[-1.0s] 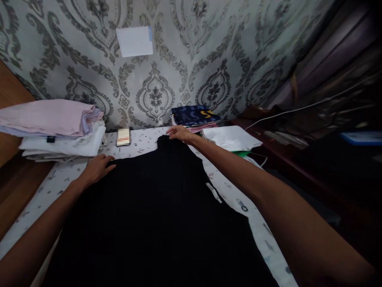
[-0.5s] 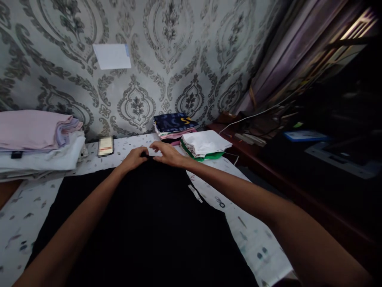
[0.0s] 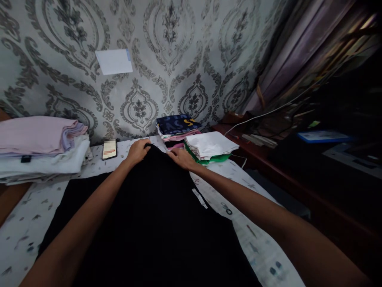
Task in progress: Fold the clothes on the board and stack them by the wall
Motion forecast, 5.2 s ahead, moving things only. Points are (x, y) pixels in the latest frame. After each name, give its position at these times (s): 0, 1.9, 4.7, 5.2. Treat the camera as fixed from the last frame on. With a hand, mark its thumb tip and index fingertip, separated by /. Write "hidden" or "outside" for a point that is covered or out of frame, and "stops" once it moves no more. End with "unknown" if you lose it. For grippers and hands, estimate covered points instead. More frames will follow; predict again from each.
black T-shirt: (146, 222) (135, 275) (133, 277) outside
left hand: (149, 147)/(152, 146) (50, 225)/(46, 215) (60, 217)/(56, 207) (99, 198)/(96, 184)
right hand: (167, 152)/(170, 157) (180, 165)/(186, 170) (192, 197)/(193, 190) (167, 176)/(166, 168)

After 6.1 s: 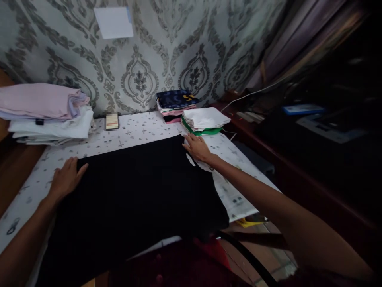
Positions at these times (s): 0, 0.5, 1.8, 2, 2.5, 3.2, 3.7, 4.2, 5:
black T-shirt: (137, 198) (137, 198) (136, 182) (135, 181) (141, 179) (142, 177) (148, 177) (144, 171) (140, 173)
left hand: (85, 165)/(79, 158) (129, 212)/(136, 192) (126, 181)/(128, 175) (160, 160)/(155, 156) (165, 155)/(161, 154) (177, 158)/(180, 151) (187, 145)/(179, 142) (178, 145)/(174, 145) (178, 146)/(175, 146)
right hand: (183, 144)/(182, 136) (239, 215)/(236, 228) (212, 170)/(209, 171) (211, 178)/(206, 170) (212, 181)/(205, 166) (214, 183)/(207, 169) (216, 183)/(207, 168) (218, 182)/(210, 165) (222, 178)/(218, 171)

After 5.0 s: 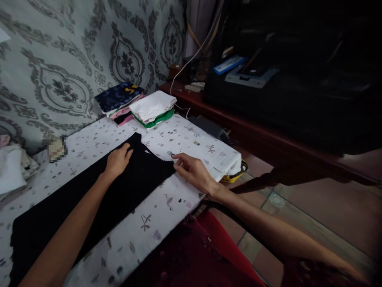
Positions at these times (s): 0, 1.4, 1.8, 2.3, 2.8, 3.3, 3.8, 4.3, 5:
black T-shirt: (95, 199) (108, 195) (104, 196) (104, 198) (101, 200) (99, 200) (96, 203) (89, 206) (81, 212)
left hand: (132, 150)/(131, 150) (83, 188)/(87, 185) (57, 284)/(58, 255) outside/(18, 286) outside (3, 284)/outside outside outside outside
right hand: (176, 167)/(171, 160) (125, 169)/(121, 167) (119, 164)/(118, 160) (122, 165)/(121, 161) (120, 163)/(121, 161) (117, 159)/(118, 160) (86, 206)/(80, 202) outside outside

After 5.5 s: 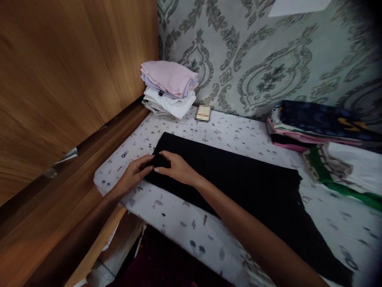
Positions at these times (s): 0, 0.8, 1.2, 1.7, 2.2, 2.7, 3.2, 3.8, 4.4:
black T-shirt: (221, 182) (214, 178) (217, 180) (219, 181) (219, 181) (219, 181) (219, 181) (221, 182) (221, 183)
left hand: (155, 166)/(159, 160) (157, 161)/(159, 160) (161, 162)/(153, 166) (159, 163)/(158, 154) (167, 179)/(175, 161) (224, 213)/(240, 199) (224, 213)/(240, 206) (226, 215)/(239, 203) (244, 199)/(243, 196)
right hand: (155, 168)/(155, 161) (203, 187)/(213, 183) (229, 194)/(234, 197) (232, 195)/(224, 188) (268, 220)/(254, 211) (278, 200)/(269, 190) (259, 177)/(255, 177) (264, 178)/(265, 180) (271, 177)/(267, 178)

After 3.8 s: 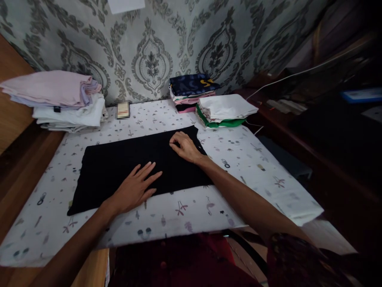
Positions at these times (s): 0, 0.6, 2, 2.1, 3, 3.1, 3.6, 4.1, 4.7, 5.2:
left hand: (156, 189)/(162, 173) (165, 168)/(164, 166) (163, 185)/(169, 172) (160, 188)/(163, 172) (89, 186)/(83, 178) (83, 181)/(78, 180) (79, 175)/(77, 170) (78, 163)/(86, 161) (89, 149)/(92, 142) (96, 152)/(96, 144)
right hand: (171, 144)/(172, 146) (173, 142)/(172, 143) (176, 162)/(172, 151) (175, 162)/(171, 151) (128, 195)/(122, 182) (112, 204)/(105, 189) (97, 192)/(94, 185) (135, 152)/(130, 150) (89, 179)/(97, 160) (85, 183)/(94, 165)

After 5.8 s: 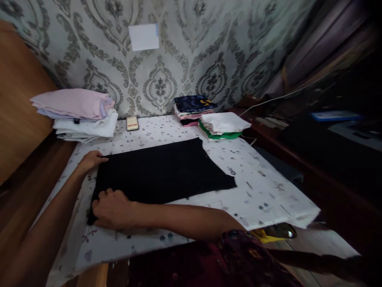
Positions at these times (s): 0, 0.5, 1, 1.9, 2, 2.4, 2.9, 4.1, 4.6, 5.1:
black T-shirt: (156, 173) (156, 175) (164, 172) (184, 169) (181, 169) stops
left hand: (108, 159)/(102, 159) (105, 160)/(97, 160) (118, 143)/(116, 140) (165, 147)/(165, 145) (164, 147)/(164, 145) (168, 143)/(166, 145) (162, 140)/(162, 139) (144, 149)/(142, 150) (144, 201)/(149, 201) (139, 225)/(144, 213)
right hand: (89, 224)/(98, 207) (95, 214)/(92, 214) (120, 193)/(114, 187) (176, 180)/(180, 181) unknown

